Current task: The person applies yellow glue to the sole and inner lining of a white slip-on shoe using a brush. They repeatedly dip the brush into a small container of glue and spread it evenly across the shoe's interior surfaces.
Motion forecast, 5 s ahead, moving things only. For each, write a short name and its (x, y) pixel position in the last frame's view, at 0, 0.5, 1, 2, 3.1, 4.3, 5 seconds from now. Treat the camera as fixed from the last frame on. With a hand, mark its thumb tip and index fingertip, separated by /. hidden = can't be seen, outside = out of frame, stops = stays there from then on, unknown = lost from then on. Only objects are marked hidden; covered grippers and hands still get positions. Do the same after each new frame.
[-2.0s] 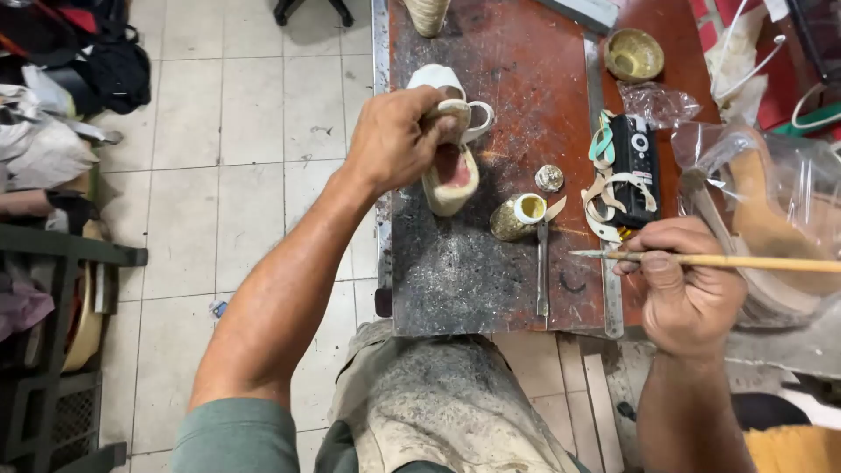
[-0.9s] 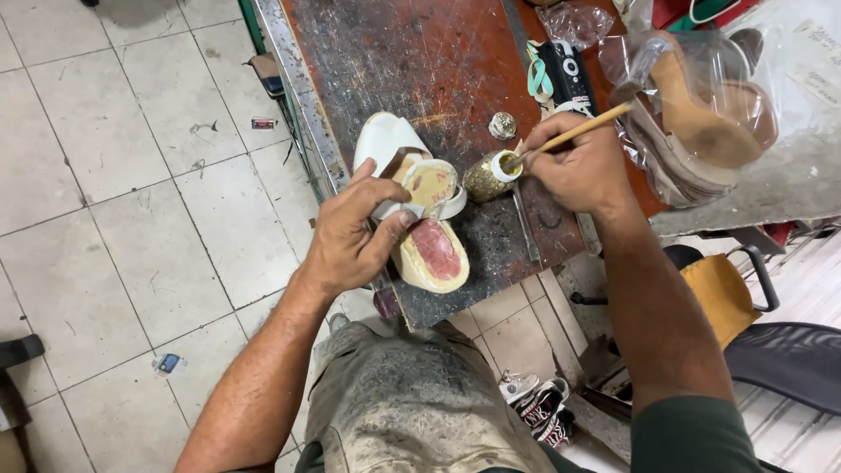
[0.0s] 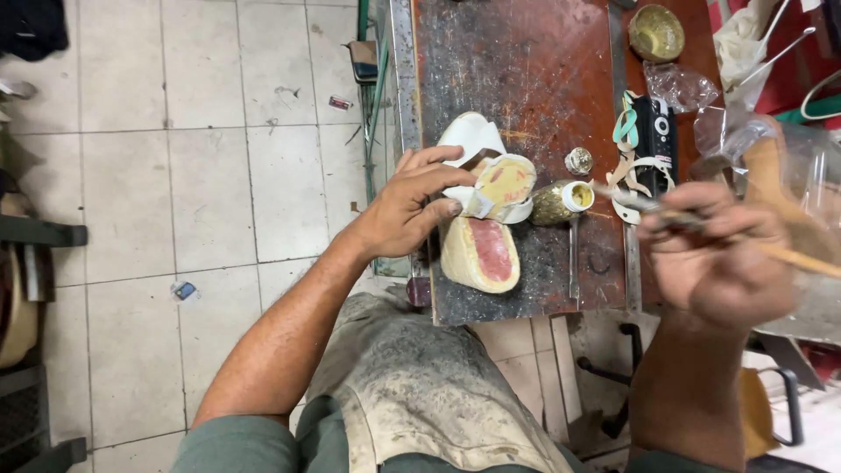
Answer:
long wooden-handled glue brush: (723, 234) (610, 269) (594, 266) (616, 183) (617, 174) (615, 172) (615, 150)
right hand: (731, 249)/(707, 234) (509, 232)/(521, 244) (508, 225)/(512, 233) (509, 168)/(524, 179) (521, 179)/(518, 183) (520, 171)/(538, 171) (513, 163)/(526, 168)

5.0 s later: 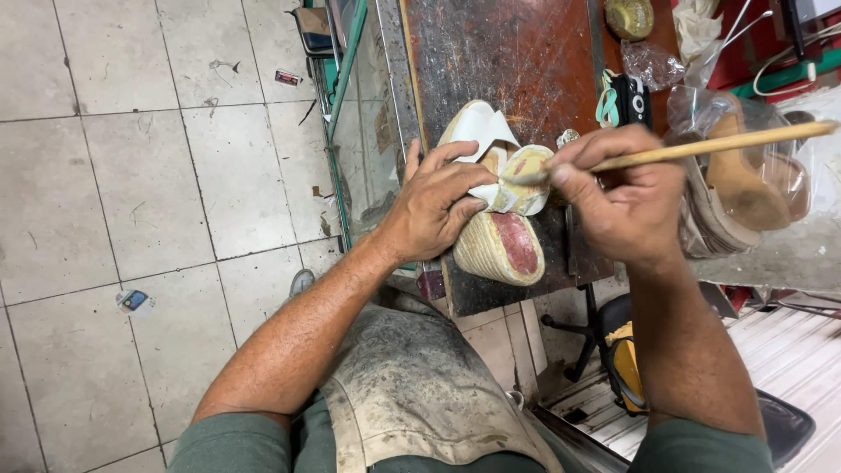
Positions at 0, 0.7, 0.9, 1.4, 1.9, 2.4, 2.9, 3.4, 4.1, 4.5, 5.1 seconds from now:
white wedge sandal: (498, 194) (495, 196) (495, 196) (487, 194) (491, 196) (482, 193) (486, 194) (494, 195) (498, 198) (523, 194) (542, 201)
long wooden-handled glue brush: (670, 152) (646, 123) (655, 127) (465, 215) (531, 223) (461, 232) (499, 246) (502, 275) (573, 217) (543, 241) (550, 264)
left hand: (481, 205)/(493, 179) (479, 207)/(492, 181) (478, 208)/(492, 181) (479, 207)/(492, 185) (483, 204)/(491, 185) (479, 209)/(493, 184) (494, 206)/(503, 192) (501, 207)/(511, 194) (485, 221)/(498, 194) (525, 220)/(513, 197) (524, 197)/(535, 202)
right hand: (560, 165)/(575, 170) (549, 164)/(569, 153) (554, 163)/(566, 161) (487, 194)/(505, 194) (529, 213)/(546, 222) (492, 205)/(494, 188) (513, 218)/(528, 208) (519, 236)/(538, 233) (561, 257)/(575, 224) (532, 251)/(543, 233) (595, 259)/(609, 251)

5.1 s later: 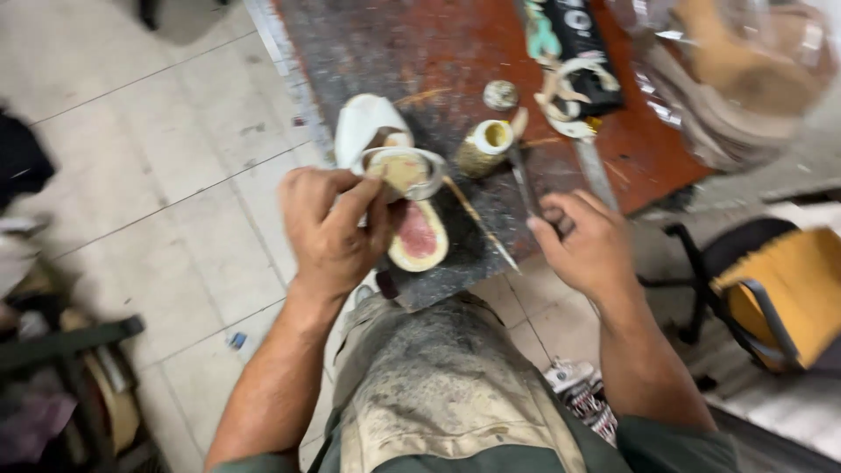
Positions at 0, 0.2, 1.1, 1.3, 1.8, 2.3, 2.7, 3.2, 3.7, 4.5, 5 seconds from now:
white wedge sandal: (394, 184) (389, 190) (326, 188) (333, 183) (354, 188) (368, 192) (374, 195) (384, 195) (387, 192) stops
long wooden-handled glue brush: (478, 222) (478, 222) (478, 222) (478, 222) (478, 222) (478, 222) (478, 222) (478, 222) (470, 258) (677, 159) (513, 110)
left hand: (376, 187)/(383, 189) (375, 201)/(376, 189) (364, 201)/(338, 159) (370, 199)/(347, 159) (351, 196)/(336, 162) (370, 178)/(367, 165) (368, 180)/(364, 151) (369, 205)/(362, 194) (367, 200)/(364, 187) (363, 204)/(364, 183) (367, 194)/(365, 184)
right hand: (531, 218)/(543, 204) (478, 244)/(483, 234) (340, 186)/(356, 216) (347, 173)/(366, 202) (410, 152)/(426, 141) (394, 163)/(398, 148) (419, 166)/(416, 131) (496, 255)/(488, 222) (479, 258)/(475, 219) (613, 138)/(579, 144) (493, 138)/(494, 126)

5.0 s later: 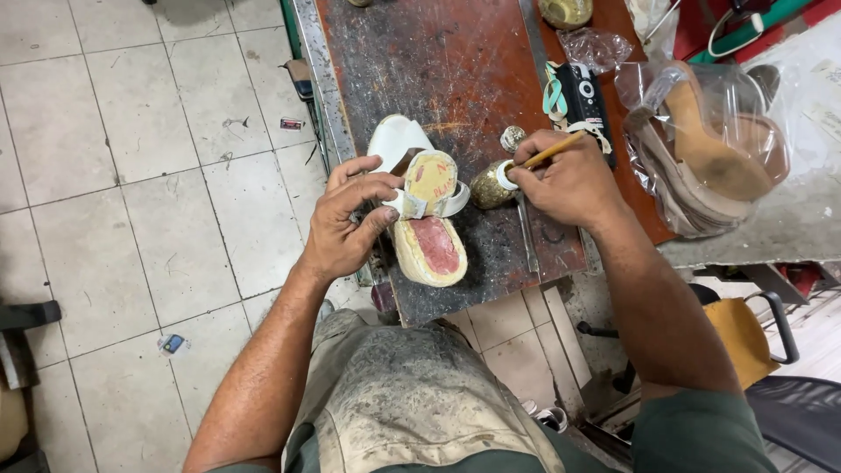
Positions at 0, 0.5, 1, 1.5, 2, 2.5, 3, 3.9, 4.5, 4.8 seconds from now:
long wooden-handled glue brush: (545, 155) (637, 137) (635, 216) (524, 205) (544, 163) (566, 150) (526, 154) (575, 168) (593, 127) (582, 117)
left hand: (398, 206)/(397, 196) (398, 206)/(396, 196) (394, 205)/(398, 186) (396, 201)/(414, 173) stops
right hand: (516, 176)/(518, 165) (607, 133)/(624, 123) (603, 200)/(589, 205) (485, 207)/(497, 204) (499, 171)/(515, 177) (484, 147)/(504, 158) (471, 175)/(481, 185) (499, 163)/(513, 178) (489, 135)/(513, 144) (483, 138)/(506, 145)

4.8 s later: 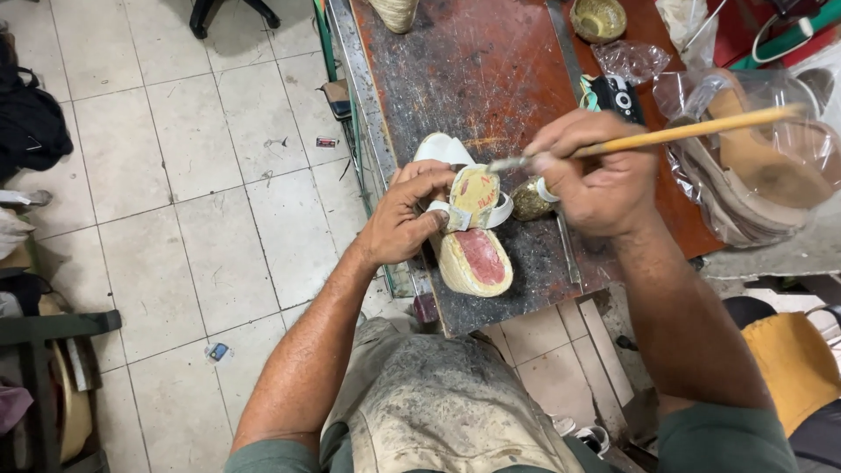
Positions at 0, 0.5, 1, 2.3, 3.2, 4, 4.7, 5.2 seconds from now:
long wooden-handled glue brush: (644, 139) (609, 211) (619, 185) (647, 173) (588, 252) (572, 258) (557, 266) (559, 245)
left hand: (442, 216)/(458, 182) (442, 218)/(458, 185) (441, 215)/(456, 184) (467, 308)/(466, 188) (462, 303)/(454, 202) stops
right hand: (530, 154)/(553, 160) (509, 206)/(526, 227) (522, 201)/(533, 210) (641, 158)/(645, 161) (506, 233)/(515, 242) (491, 239)/(503, 252) (485, 244)/(495, 257) (479, 227)/(489, 238)

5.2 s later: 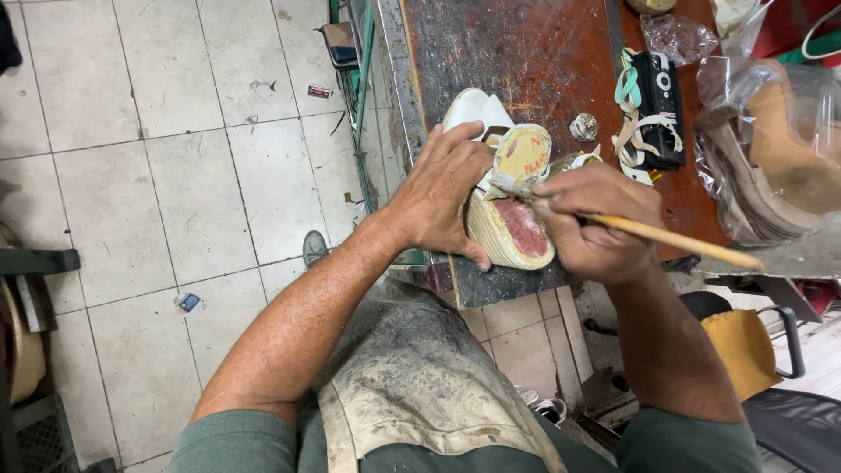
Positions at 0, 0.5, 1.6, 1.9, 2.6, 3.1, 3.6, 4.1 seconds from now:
long wooden-handled glue brush: (631, 227) (627, 147) (693, 216) (723, 205) (697, 232) (711, 190) (703, 193) (646, 173)
left hand: (493, 277)/(498, 170) (493, 279)/(498, 171) (494, 273)/(497, 170) (493, 273)/(498, 169) (492, 272)/(498, 169) (496, 273)/(505, 162) stops
right hand: (537, 199)/(551, 211) (537, 170)/(552, 174) (592, 214)/(610, 231) (612, 218)/(633, 225) (590, 190)/(613, 209) (620, 143)/(643, 170) (613, 151)/(637, 177) (543, 157)/(565, 181)

